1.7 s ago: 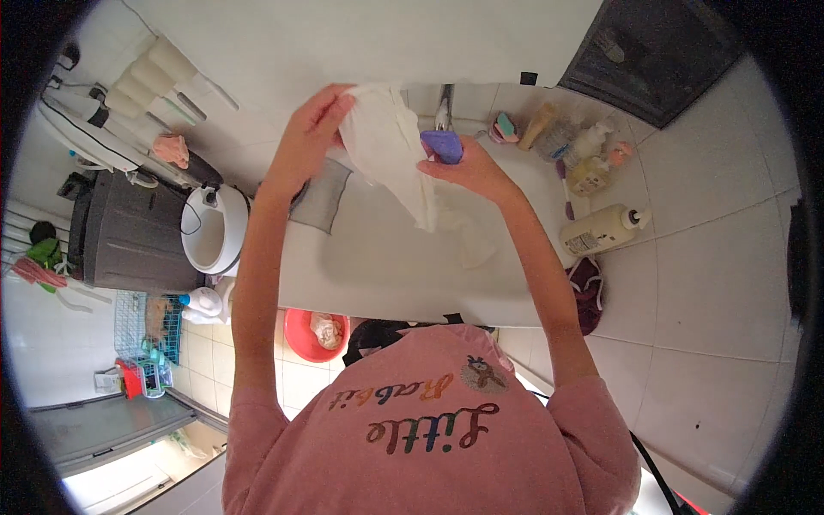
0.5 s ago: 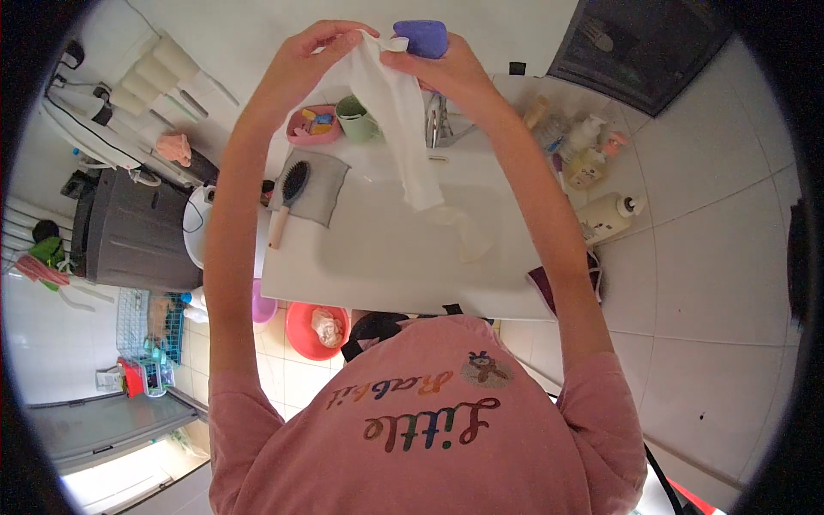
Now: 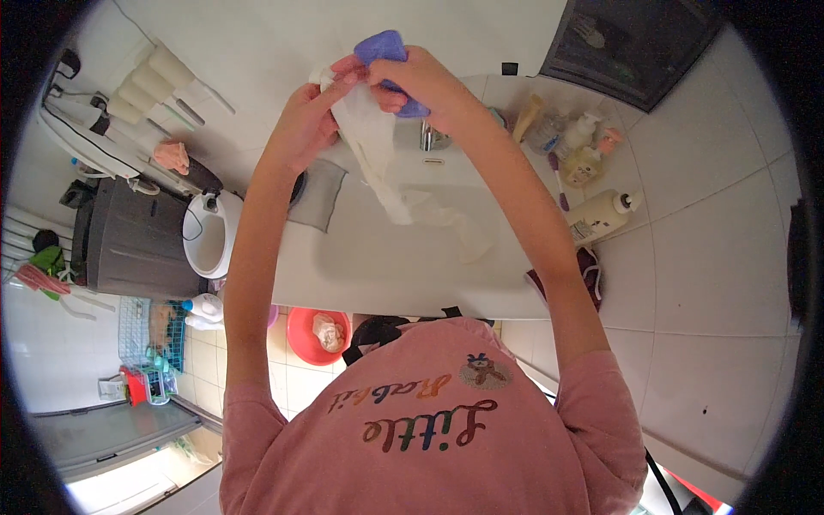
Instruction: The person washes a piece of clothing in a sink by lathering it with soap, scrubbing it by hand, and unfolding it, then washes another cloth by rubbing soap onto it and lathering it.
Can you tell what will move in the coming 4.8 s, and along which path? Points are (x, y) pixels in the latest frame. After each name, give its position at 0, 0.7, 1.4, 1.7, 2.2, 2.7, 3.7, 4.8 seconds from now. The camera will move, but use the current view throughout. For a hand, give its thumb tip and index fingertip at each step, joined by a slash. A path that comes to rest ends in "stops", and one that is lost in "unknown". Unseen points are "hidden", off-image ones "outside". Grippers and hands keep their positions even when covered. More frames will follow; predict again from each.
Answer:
white sock: (368, 139) (353, 117) (377, 120) (413, 124) (449, 164) (450, 208) (373, 230) (386, 210)
blue soap bar: (385, 58) (403, 44) (406, 31) (474, 33) (571, 101) (548, 155) (437, 224) (433, 187)
left hand: (328, 62)/(365, 73) (282, 61)/(328, 48) (377, 179)/(374, 161) (404, 219)/(405, 206) (359, 224)/(363, 210) (351, 243)/(352, 228) (351, 202)/(351, 200) (362, 211)/(365, 203)
right hand: (368, 73)/(363, 79) (371, 58)/(379, 53) (377, 33)/(384, 42) (448, 7)/(453, 27) (568, 78)/(563, 79) (552, 136)/(540, 131) (426, 227)/(428, 229) (407, 204)/(406, 207)

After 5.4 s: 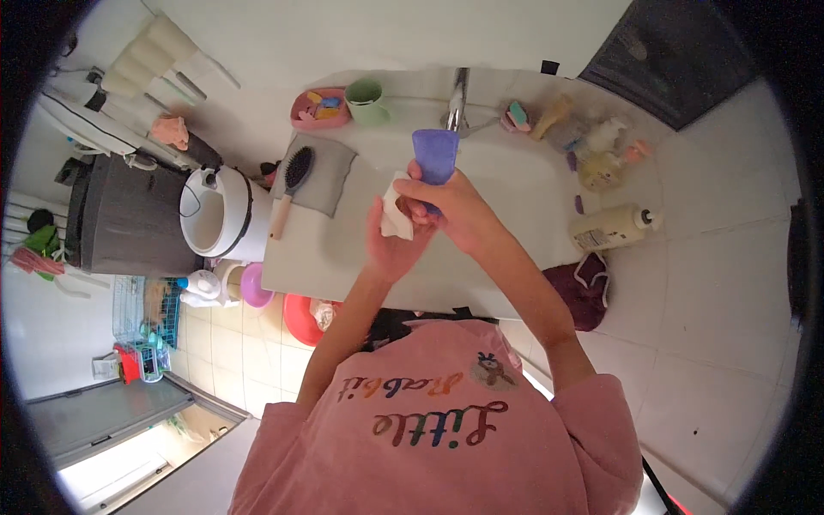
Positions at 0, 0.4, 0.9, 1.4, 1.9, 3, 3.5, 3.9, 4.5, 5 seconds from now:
white sock: (397, 212) (396, 198) (381, 197) (386, 197) (393, 202) (408, 198) (415, 201) (411, 202) (402, 207) (403, 202)
blue soap bar: (435, 157) (471, 154) (444, 171) (408, 209) (430, 177) (428, 204) (452, 177) (439, 184) (453, 231) (445, 248)
left hand: (367, 201)/(416, 196) (367, 183)/(412, 176) (347, 182)/(396, 169) (355, 177)/(409, 171) (365, 179)/(413, 174) (386, 181)/(431, 181) (390, 179)/(431, 176) (390, 181)/(431, 179) (384, 197)/(410, 191) (386, 201)/(414, 185)
right hand: (403, 184)/(420, 180) (437, 178)/(453, 175) (439, 192)/(461, 146) (407, 226)/(407, 179) (415, 208)/(421, 167) (419, 227)/(422, 187) (437, 202)/(451, 166) (437, 202)/(448, 167) (451, 237)/(462, 230) (449, 257)/(456, 242)

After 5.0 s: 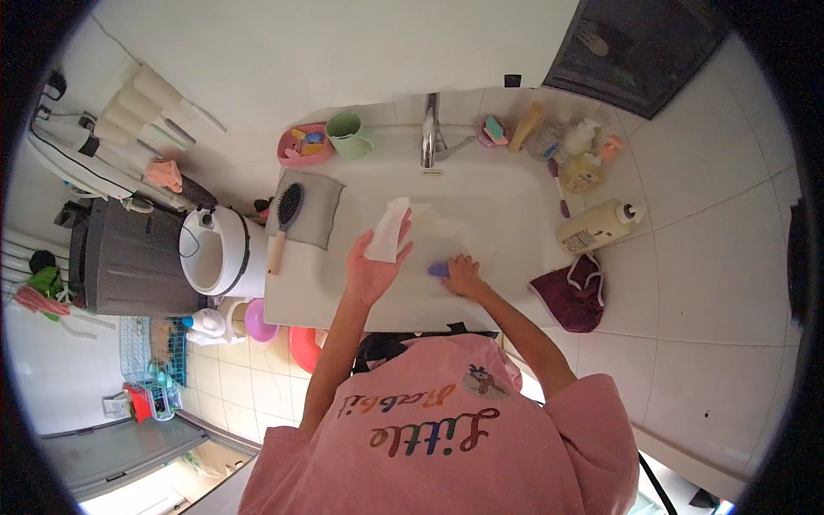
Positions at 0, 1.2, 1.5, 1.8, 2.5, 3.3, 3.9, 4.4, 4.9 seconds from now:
white sock: (389, 230) (403, 227) (396, 236) (400, 257) (406, 265) (405, 260) (392, 237) stops
blue soap bar: (439, 269) (452, 251) stops
left hand: (373, 232)/(398, 213) (372, 220)/(382, 228) (366, 209)/(378, 223) (378, 217)/(393, 238) (389, 224)/(406, 231) (381, 218)/(397, 217) (386, 219)/(395, 220) (386, 228)/(402, 233) (380, 228)/(400, 235)
right hand: (443, 277)/(449, 262) (420, 204)/(420, 209) (390, 231)/(405, 246) (387, 231)/(400, 237) (393, 226)/(406, 237) (393, 229)/(398, 226) (396, 222)/(409, 238) (395, 248)/(399, 243) (391, 248)/(402, 253)

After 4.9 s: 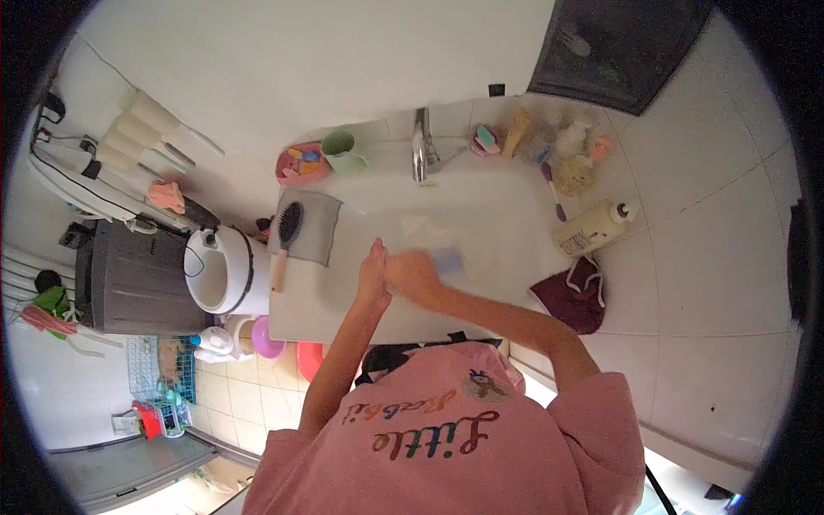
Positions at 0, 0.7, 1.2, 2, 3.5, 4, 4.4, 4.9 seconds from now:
white sock: (388, 257) (387, 272) (388, 267) (368, 256) (386, 267) (374, 258) (392, 270) (395, 268)
left hand: (374, 244)/(394, 249) (364, 243)/(385, 249) (373, 244)/(393, 250) (356, 236)/(375, 237) (365, 235)/(382, 253) (360, 229)/(376, 247) (363, 229)/(384, 236) (377, 235)/(390, 235)
right hand: (386, 263)/(397, 267) (373, 257)/(386, 263) (383, 261)/(399, 270) (362, 256)/(379, 269) (372, 248)/(385, 255) (366, 249)/(386, 261) (373, 232)/(392, 253) (379, 241)/(395, 258)

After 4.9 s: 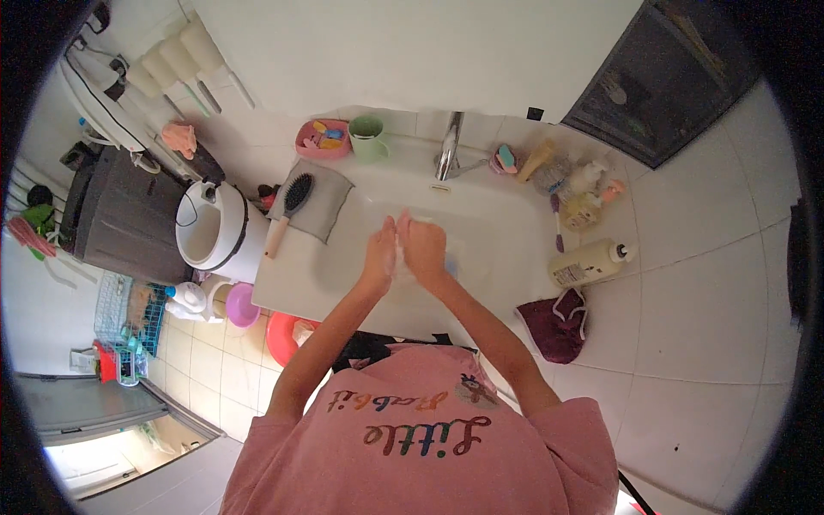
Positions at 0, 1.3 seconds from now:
left hand: (390, 221)/(400, 226) (402, 253)/(400, 237)
right hand: (393, 227)/(402, 248) (423, 197)/(416, 224)

